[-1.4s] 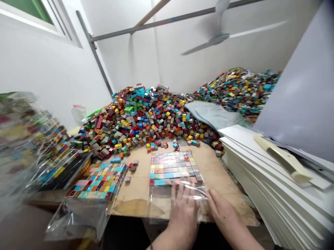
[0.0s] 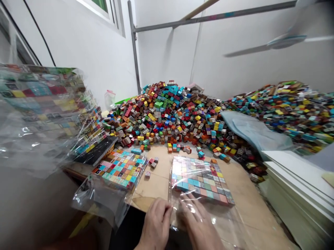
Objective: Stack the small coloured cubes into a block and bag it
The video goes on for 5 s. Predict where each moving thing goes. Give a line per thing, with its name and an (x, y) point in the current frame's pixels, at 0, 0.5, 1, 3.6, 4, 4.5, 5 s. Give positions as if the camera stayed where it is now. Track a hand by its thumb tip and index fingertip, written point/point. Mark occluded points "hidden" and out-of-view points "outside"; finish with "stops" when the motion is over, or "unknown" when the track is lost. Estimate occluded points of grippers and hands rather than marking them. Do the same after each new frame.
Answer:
flat block of coloured cubes: (200, 181) (200, 179) (199, 177) (191, 172) (191, 173) (192, 173) (194, 175)
clear plastic bag: (204, 199) (202, 195) (202, 197) (185, 184) (185, 187) (187, 188) (189, 191)
left hand: (169, 208)/(173, 213) (170, 211)/(173, 209) (195, 200)/(188, 175) (207, 220)/(209, 209) (212, 224)/(213, 200) (215, 219)/(213, 194) (216, 222)/(217, 215)
right hand: (192, 218)/(178, 197) (188, 199)/(179, 183) (222, 210)/(209, 189) (201, 186)/(194, 176) (209, 188)/(201, 176) (219, 215)/(212, 195) (234, 237)/(225, 212)

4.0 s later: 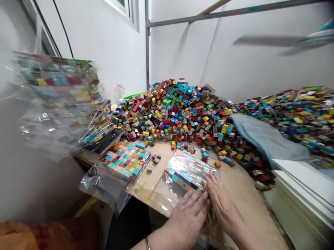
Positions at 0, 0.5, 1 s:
left hand: (209, 223)/(212, 200) (213, 219)/(213, 195) (213, 221)/(215, 215)
right hand: (210, 188)/(203, 176) (217, 215)/(212, 195) (230, 238)/(223, 213)

